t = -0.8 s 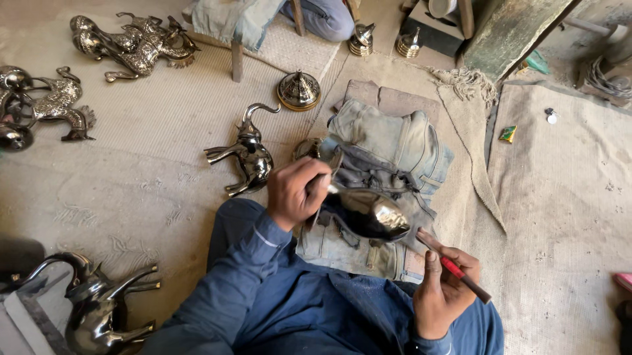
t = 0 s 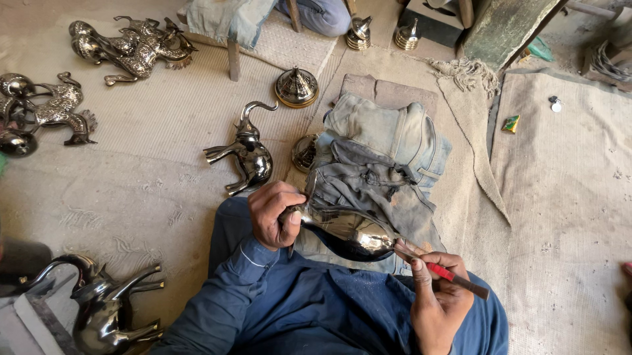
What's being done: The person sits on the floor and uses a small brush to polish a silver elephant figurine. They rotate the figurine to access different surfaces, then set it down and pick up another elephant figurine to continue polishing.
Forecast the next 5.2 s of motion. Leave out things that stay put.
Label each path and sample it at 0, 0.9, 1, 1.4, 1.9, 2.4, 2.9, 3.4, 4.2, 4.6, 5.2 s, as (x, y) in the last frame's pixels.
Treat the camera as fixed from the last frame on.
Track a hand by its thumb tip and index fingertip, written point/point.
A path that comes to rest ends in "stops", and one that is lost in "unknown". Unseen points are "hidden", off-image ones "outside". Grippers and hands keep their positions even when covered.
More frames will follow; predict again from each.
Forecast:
shiny silver elephant figurine: (348, 233) (357, 214) (360, 211) (370, 194) (370, 178) (370, 167) (369, 160) (369, 159) (369, 158) (370, 158) (352, 173)
red-handled metal hand tool: (440, 271) (440, 266) (443, 261) (450, 234) (446, 227) (438, 220) (428, 221) (426, 222) (418, 241) (430, 244) (472, 230)
left hand: (300, 210)/(302, 197) (313, 177)/(314, 176) (317, 172)/(318, 173) (331, 145)/(327, 151) (340, 131)/(332, 139) (341, 117)/(336, 127) (342, 111)/(338, 124) (342, 111)/(338, 124) (343, 111)/(337, 126) (343, 111)/(338, 124) (296, 177)/(302, 156)
right hand: (416, 259)/(424, 258) (416, 248)/(424, 252) (422, 241)/(429, 245) (427, 225)/(434, 225) (426, 214)/(435, 215) (421, 207)/(429, 208) (412, 210)/(420, 210) (408, 214)/(414, 214) (402, 230)/(407, 230) (408, 232)/(412, 231) (435, 220)/(440, 218)

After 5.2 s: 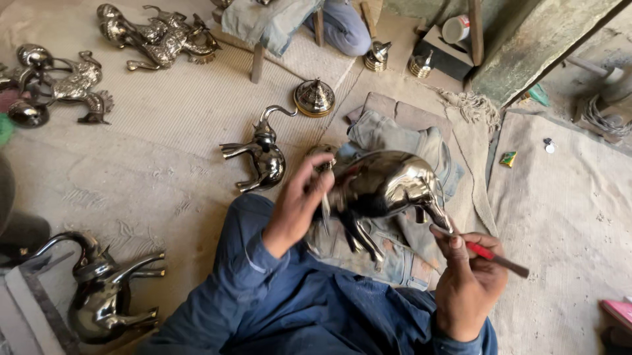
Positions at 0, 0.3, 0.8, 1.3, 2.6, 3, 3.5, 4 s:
shiny silver elephant figurine: (377, 185) (359, 234) (341, 271) stops
red-handled metal hand tool: (480, 250) (448, 234) (425, 255) (424, 251) (423, 258) (405, 278) (413, 277) (394, 276)
left hand: (327, 183)/(330, 164) (343, 255)/(347, 252) (340, 300)/(343, 292) (343, 300)/(347, 293) (344, 299)/(346, 293) (346, 299)/(352, 288) stops
right hand: (446, 238)/(451, 237) (432, 232)/(436, 231) (407, 248)/(411, 244) (407, 245)/(412, 243) (397, 255)/(402, 252) (401, 256)/(405, 264) (404, 256)/(407, 262) (384, 256)/(388, 264)

